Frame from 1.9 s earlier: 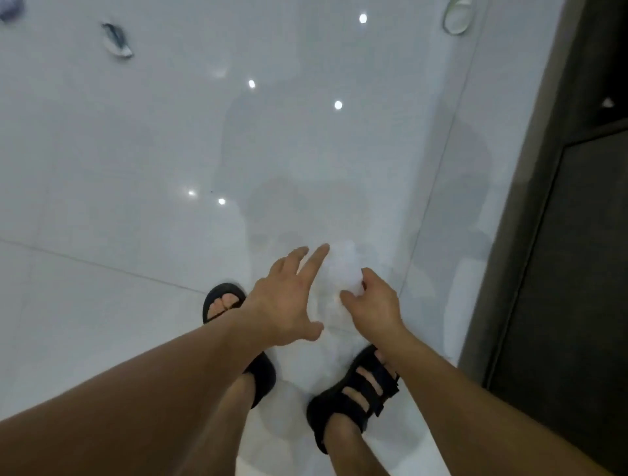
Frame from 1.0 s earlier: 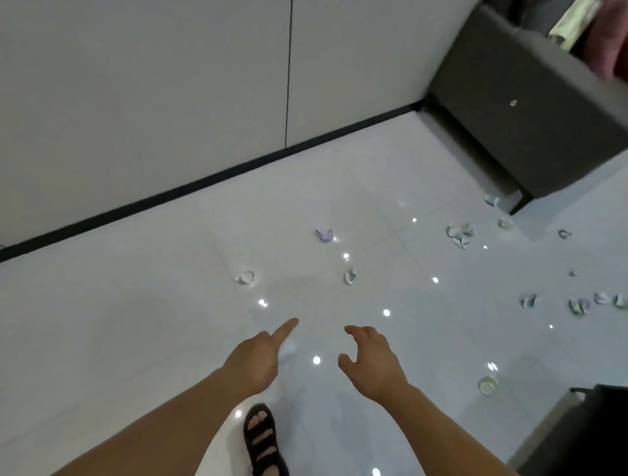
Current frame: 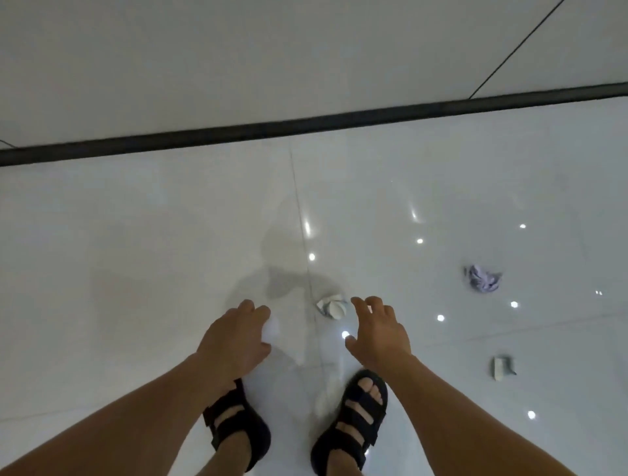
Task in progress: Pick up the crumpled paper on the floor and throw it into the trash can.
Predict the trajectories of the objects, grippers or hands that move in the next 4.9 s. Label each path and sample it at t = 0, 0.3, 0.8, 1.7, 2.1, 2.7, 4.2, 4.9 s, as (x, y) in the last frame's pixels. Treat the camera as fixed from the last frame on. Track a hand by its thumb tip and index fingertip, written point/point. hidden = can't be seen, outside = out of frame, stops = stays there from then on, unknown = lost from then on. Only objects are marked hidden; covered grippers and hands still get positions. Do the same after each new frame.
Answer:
white crumpled paper: (270, 372) (267, 323) (224, 328) hidden hidden hidden outside hidden
crushed white and blue paper cup: (332, 307) (326, 307) (294, 309) hidden hidden hidden hidden hidden
left hand: (270, 337)/(263, 322) (265, 327)/(261, 318) (228, 331)/(225, 311) unknown
right hand: (347, 331)/(353, 294) (329, 318)/(329, 290) (298, 325)/(297, 285) unknown

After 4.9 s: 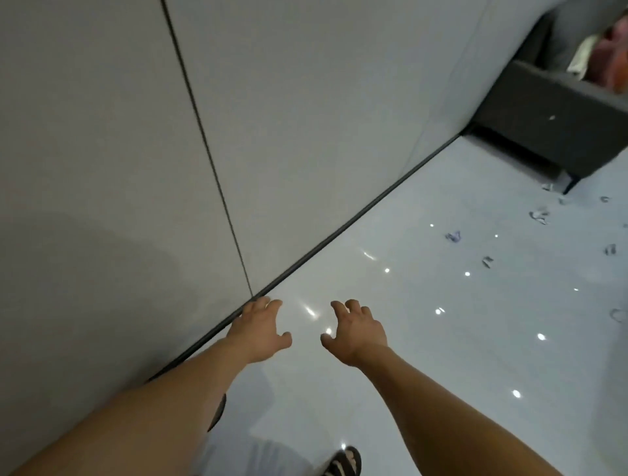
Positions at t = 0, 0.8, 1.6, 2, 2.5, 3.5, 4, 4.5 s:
crushed white and blue paper cup: (487, 262) (487, 262) (487, 262) (487, 262) (487, 262) (478, 231) (446, 245) (459, 222)
purple crumpled paper: (452, 237) (452, 237) (452, 237) (452, 237) (452, 237) (452, 237) (452, 239) (472, 219)
left hand: (292, 331)/(278, 295) (526, 231)/(517, 204) (596, 176)/(586, 163) (581, 162)/(570, 154) (519, 200)/(510, 196) (486, 226)/(482, 223) (451, 239)/(449, 236) (465, 214)/(461, 210)
right hand: (323, 330)/(334, 299) (547, 251)/(567, 236) outside (604, 181)/(608, 178) (532, 215)/(530, 215) (483, 223)/(483, 221) (460, 241)/(453, 230) (480, 217)/(474, 215)

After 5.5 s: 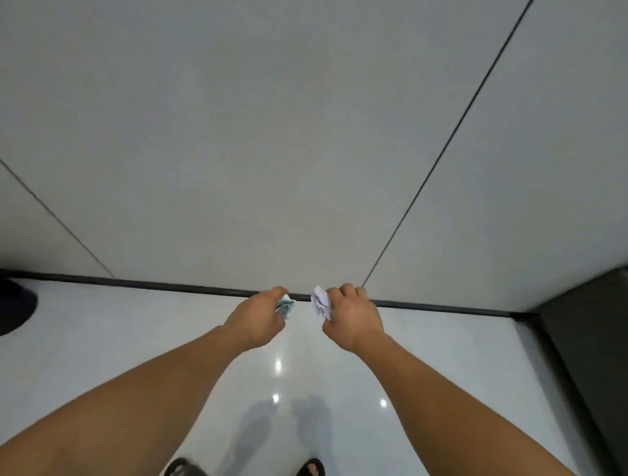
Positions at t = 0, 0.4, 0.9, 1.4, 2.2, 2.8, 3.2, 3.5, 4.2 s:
crushed white and blue paper cup: (285, 306) (20, 315) outside outside outside outside hidden hidden hidden
purple crumpled paper: (322, 302) (90, 300) outside outside outside outside outside hidden hidden
left hand: (280, 311)/(286, 292) (22, 321)/(28, 297) outside outside outside outside outside outside outside
right hand: (329, 316)/(331, 296) (101, 312)/(105, 289) outside outside outside outside outside outside outside

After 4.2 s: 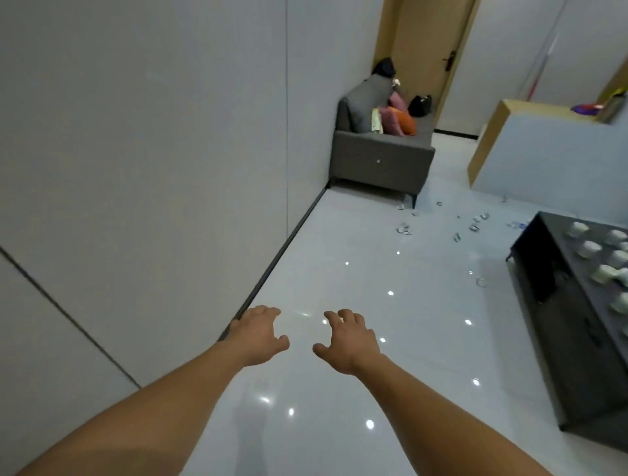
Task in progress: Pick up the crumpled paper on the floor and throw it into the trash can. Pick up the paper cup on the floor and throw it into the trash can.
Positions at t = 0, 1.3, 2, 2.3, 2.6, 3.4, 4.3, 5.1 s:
crushed green paper cup: (481, 283) (481, 283) (481, 283) (481, 283) (481, 283) (480, 282) (456, 209) (438, 230)
left hand: (288, 335)/(276, 305) (506, 210)/(498, 201) (522, 177)/(516, 173) (523, 181)/(517, 178) (520, 194)/(512, 194) (470, 262)/(466, 262) (458, 209)/(456, 209) (439, 230)/(437, 230)
right hand: (315, 342)/(328, 309) (532, 224)/(544, 218) (538, 191)/(548, 192) (538, 192)/(547, 193) (535, 207)/(540, 209) (476, 280)/(485, 284) (465, 211)/(466, 208) (452, 236)/(450, 232)

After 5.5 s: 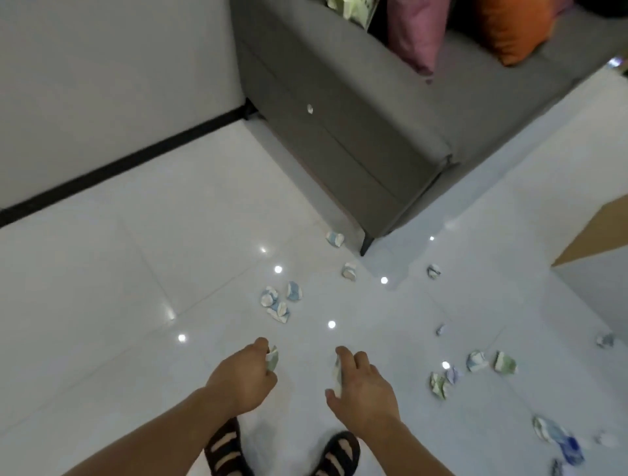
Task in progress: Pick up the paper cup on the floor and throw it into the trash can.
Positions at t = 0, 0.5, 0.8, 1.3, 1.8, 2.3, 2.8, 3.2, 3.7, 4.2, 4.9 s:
crushed green paper cup: (272, 358) outside hidden hidden hidden hidden hidden hidden hidden hidden hidden
flattened blue and white paper cup: (339, 371) (109, 358) hidden hidden hidden hidden hidden hidden hidden hidden hidden
left hand: (270, 368)/(265, 361) outside unknown
right hand: (325, 387)/(336, 346) (101, 402)/(102, 291) unknown

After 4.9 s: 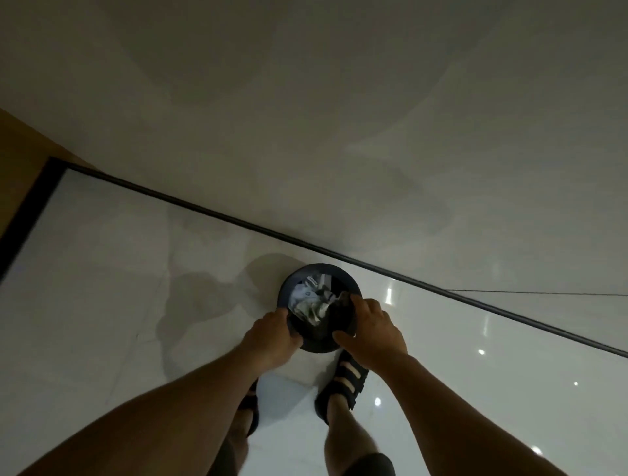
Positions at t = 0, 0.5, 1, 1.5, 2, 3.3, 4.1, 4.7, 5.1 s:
left hand: (300, 332)/(286, 314) (420, 368)/(401, 297) unknown
right hand: (333, 332)/(351, 295) (473, 428)/(528, 364) unknown

